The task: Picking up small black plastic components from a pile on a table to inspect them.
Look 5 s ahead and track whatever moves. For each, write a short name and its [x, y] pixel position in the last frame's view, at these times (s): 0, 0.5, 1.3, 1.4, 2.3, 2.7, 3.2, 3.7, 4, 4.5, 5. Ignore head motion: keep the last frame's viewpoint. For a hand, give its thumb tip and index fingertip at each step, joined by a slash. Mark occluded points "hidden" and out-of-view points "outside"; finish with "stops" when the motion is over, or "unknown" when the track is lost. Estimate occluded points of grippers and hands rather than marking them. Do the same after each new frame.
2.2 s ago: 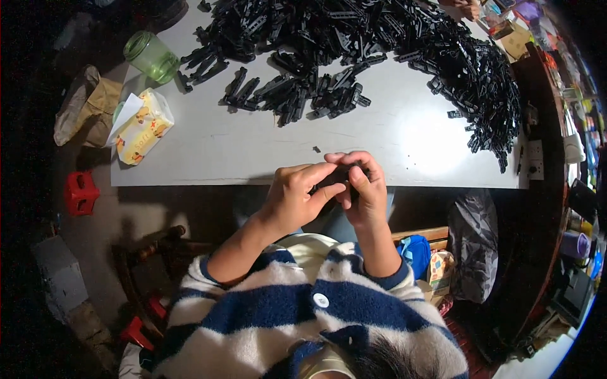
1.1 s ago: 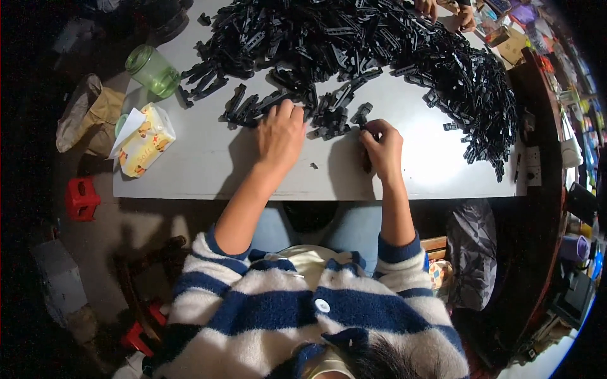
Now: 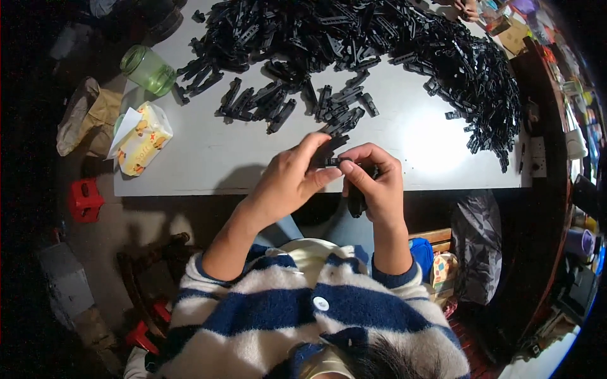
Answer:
long black plastic component: [357, 199] [356, 210] [354, 220] [353, 220] hidden hidden hidden hidden hidden hidden hidden
long black plastic component: [326, 151] [338, 164] [338, 193] [338, 195] hidden hidden hidden hidden hidden hidden hidden
short black plastic clip: [335, 162] [340, 176] hidden hidden hidden hidden hidden hidden hidden hidden hidden
long black plastic component: [282, 116] [282, 116] [282, 116] [282, 116] [274, 130] [293, 152] [323, 157] [333, 164] [338, 175] [337, 176] hidden
short black plastic clip: [351, 119] [351, 119] [351, 119] [351, 119] [361, 129] [371, 142] [335, 166] hidden hidden hidden hidden
left hand: [332, 163]/[328, 137] [331, 184]/[335, 154] [335, 208]/[334, 182] [335, 211]/[333, 185] [287, 146]/[285, 135] [294, 159]/[292, 138] [327, 167]/[323, 146] [332, 175]/[329, 150] [335, 187]/[337, 160] [333, 181]/[333, 161] [277, 106]/[270, 93]
right hand: [343, 164]/[342, 161] [354, 168]/[347, 144] [353, 187]/[344, 179] [352, 188]/[344, 180] [369, 135]/[368, 124] [368, 142]/[368, 133] [335, 169]/[332, 150] [344, 169]/[343, 156] [357, 171]/[341, 152] [355, 162]/[345, 158] [341, 140]/[343, 131]

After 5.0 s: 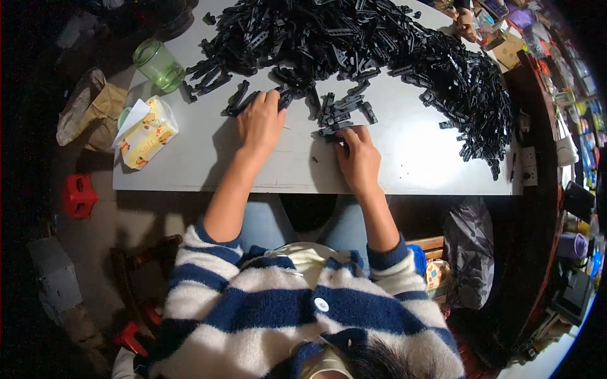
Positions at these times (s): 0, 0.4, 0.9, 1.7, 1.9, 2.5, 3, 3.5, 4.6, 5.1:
long black plastic component: hidden [304, 133] [333, 154] [347, 174] [348, 177] [374, 151] [387, 140] [389, 170] [346, 206] [347, 208]
short black plastic clip: [335, 138] [350, 155] [344, 159] hidden hidden hidden hidden hidden hidden hidden
long black plastic component: hidden [331, 128] [331, 128] [331, 128] [331, 128] [331, 128] [329, 136] [326, 145] [331, 154] [345, 162]
short black plastic clip: [368, 113] [368, 113] [368, 113] [368, 113] [368, 113] [368, 113] hidden hidden [342, 169] [351, 169]
left hand: [281, 110]/[275, 97] [293, 135]/[294, 130] [323, 176]/[331, 152] [341, 189]/[343, 165] [346, 194]/[343, 171] [349, 151]/[343, 135] [317, 157]/[319, 146] [313, 157]/[313, 141] [324, 164]/[322, 153] [337, 176]/[334, 156]
right hand: [341, 145]/[342, 137] [345, 153]/[352, 151] [339, 165]/[345, 158] [364, 172]/[351, 157] [365, 172]/[353, 164] [385, 125]/[385, 124] [382, 133]/[384, 132] [384, 149]/[389, 139] [342, 172]/[344, 162] [351, 177]/[356, 164]

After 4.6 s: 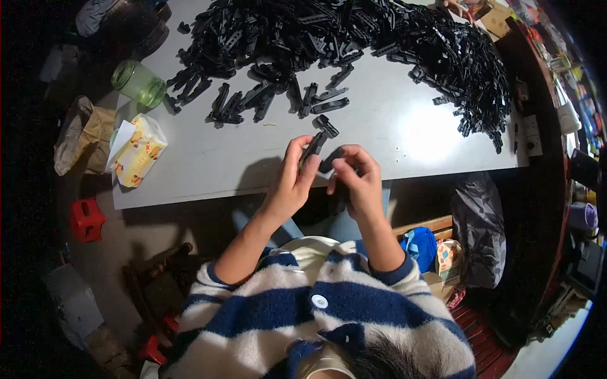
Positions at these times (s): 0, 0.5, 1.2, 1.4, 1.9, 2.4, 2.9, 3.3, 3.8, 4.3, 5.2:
long black plastic component: [341, 197] [341, 200] [343, 202] [350, 211] [343, 217] [337, 224] hidden hidden hidden hidden hidden
long black plastic component: [313, 148] [323, 156] [330, 165] [332, 175] [327, 188] [321, 198] hidden hidden hidden hidden hidden
short black plastic clip: [331, 160] [338, 160] [342, 172] hidden hidden hidden hidden hidden hidden hidden hidden
short black plastic clip: [325, 126] [325, 126] [325, 126] [325, 126] [325, 126] [325, 126] [332, 127] [370, 153] [350, 168] [351, 171] hidden
long black plastic component: [329, 106] [329, 106] [329, 106] [329, 106] [329, 106] [329, 106] [329, 106] [321, 122] [340, 158] [347, 161] [353, 185]
left hand: [314, 157]/[312, 145] [327, 168]/[322, 148] [334, 179]/[329, 153] [337, 188]/[334, 168] [335, 201]/[336, 177] [327, 220]/[327, 190] [329, 114]/[328, 100] [316, 129]/[312, 117] [339, 184]/[337, 148] [346, 177]/[343, 154] [342, 200]/[348, 175]
right hand: [333, 163]/[334, 152] [341, 167]/[346, 153] [345, 164]/[351, 154] [348, 176]/[340, 160] [347, 182]/[339, 172] [337, 196]/[333, 192] [339, 138]/[338, 128] [379, 157]/[377, 154] [359, 163]/[360, 163] [351, 171]/[357, 168] [367, 186]/[348, 170]

